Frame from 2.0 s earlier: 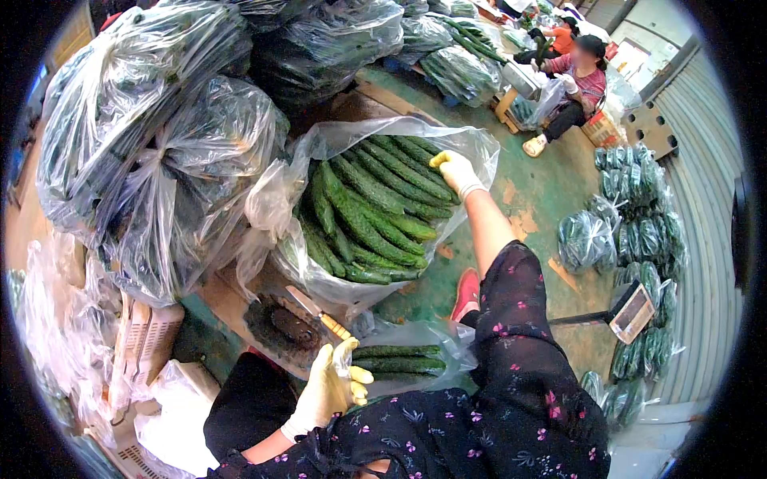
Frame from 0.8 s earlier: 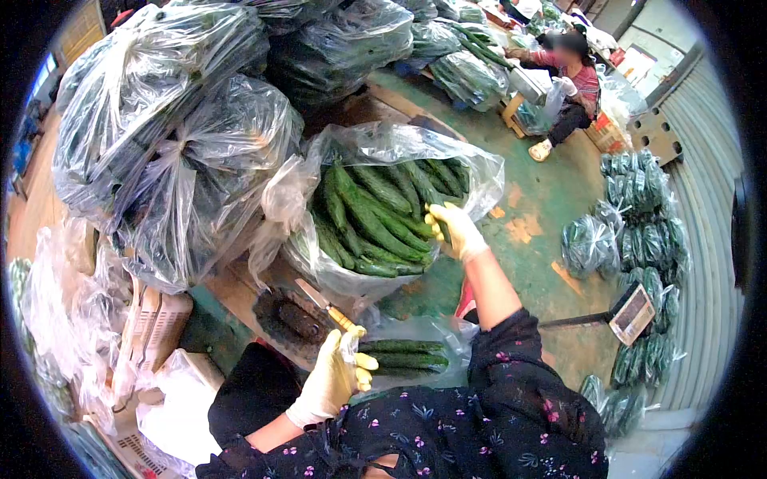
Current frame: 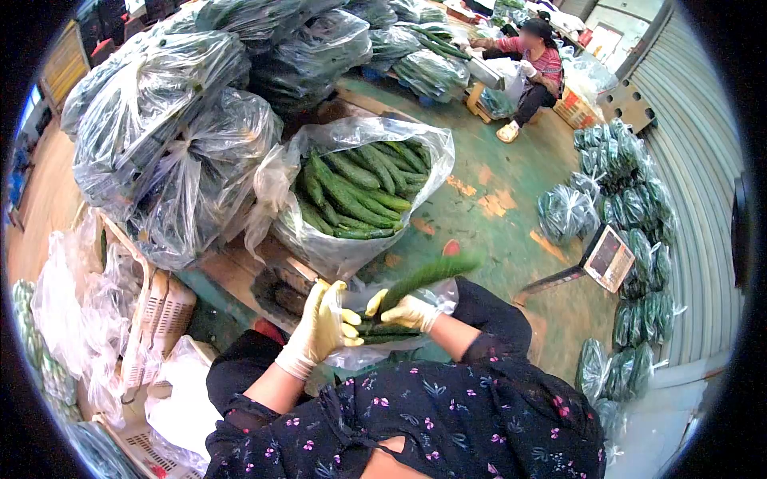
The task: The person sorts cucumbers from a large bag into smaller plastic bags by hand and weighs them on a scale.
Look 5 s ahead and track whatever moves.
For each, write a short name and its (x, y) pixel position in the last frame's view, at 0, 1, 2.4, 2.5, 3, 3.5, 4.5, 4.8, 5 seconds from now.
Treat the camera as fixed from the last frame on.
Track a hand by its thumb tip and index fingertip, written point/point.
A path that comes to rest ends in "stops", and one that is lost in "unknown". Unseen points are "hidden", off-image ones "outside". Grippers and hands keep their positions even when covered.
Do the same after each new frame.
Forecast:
small clear plastic bag of cucumbers: (393, 326) (383, 325) (384, 321) (381, 321) (370, 318) (375, 319) (374, 337) (391, 337) (413, 343)
long green cucumber: (422, 277) (388, 312) hidden hidden hidden hidden hidden hidden hidden
pair of green cucumbers: hidden hidden hidden hidden hidden (335, 187) (398, 344) (377, 340) (409, 340)
left hand: (313, 280)/(345, 283) (305, 279)/(338, 285) (321, 283)/(350, 288) (323, 284)/(351, 289) (326, 286)/(354, 291) (324, 285)/(351, 289) (309, 298)/(335, 297) (325, 323)/(355, 330) (353, 325)/(393, 329)
right hand: (384, 318)/(372, 307) (425, 307)/(431, 307) (339, 221)/(341, 209) (322, 216)/(326, 208) (295, 224)/(311, 199) (348, 177)/(341, 188) (450, 350)/(423, 333) (450, 304)/(452, 302) (493, 281)/(492, 280)

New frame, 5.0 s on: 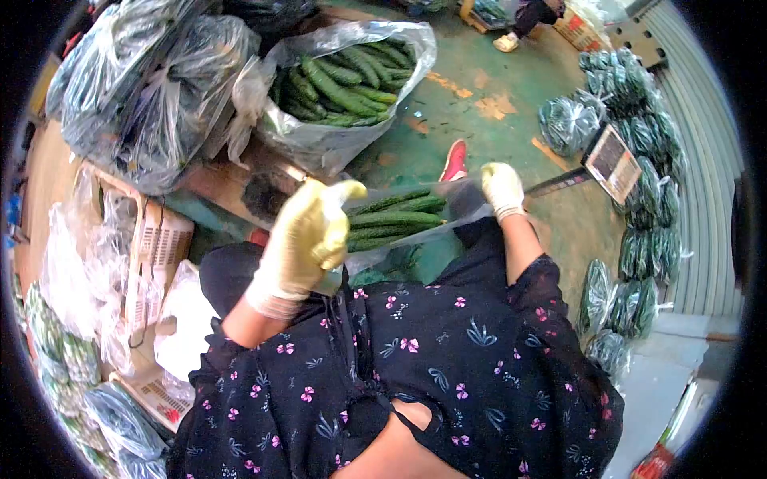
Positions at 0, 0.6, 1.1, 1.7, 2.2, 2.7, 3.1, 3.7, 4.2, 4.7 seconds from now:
small clear plastic bag of cucumbers: (398, 223) (608, 227) (564, 262) (554, 272) (550, 267) (536, 263) (542, 263) (540, 264) (540, 263) (543, 274)
left hand: (310, 175)/(362, 188) (681, 103)/(647, 107) (582, 184)/(579, 198) (547, 224)/(543, 234) (546, 225)/(543, 233) (553, 231)/(551, 232) (561, 225)/(556, 222) (563, 242)/(547, 234) (560, 238)/(553, 231) (560, 236)/(556, 245)
right hand: (487, 168)/(486, 168) (659, 240)/(656, 233) (595, 276)/(590, 278) (572, 292)/(562, 303) (550, 268)/(543, 269) (544, 281)/(546, 276) (545, 254)/(543, 252) (514, 273)/(520, 259) (532, 278)/(537, 259) (561, 313)/(580, 310)

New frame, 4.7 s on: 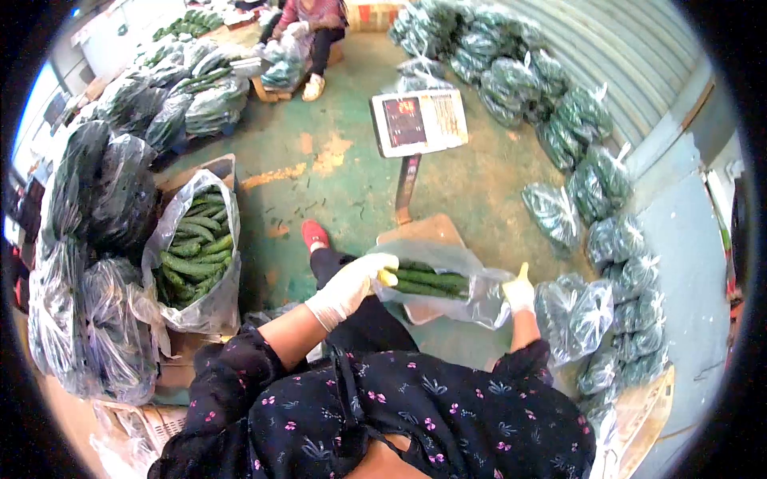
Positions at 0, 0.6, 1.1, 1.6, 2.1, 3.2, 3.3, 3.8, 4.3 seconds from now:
small clear plastic bag of cucumbers: (434, 279) (404, 293) (311, 452) (308, 421) (301, 430) (317, 436) (322, 432) outside (315, 441)
left hand: (385, 256)/(395, 262) (331, 193)/(340, 208) unknown
right hand: (505, 280)/(525, 260) (532, 200)/(538, 162) unknown

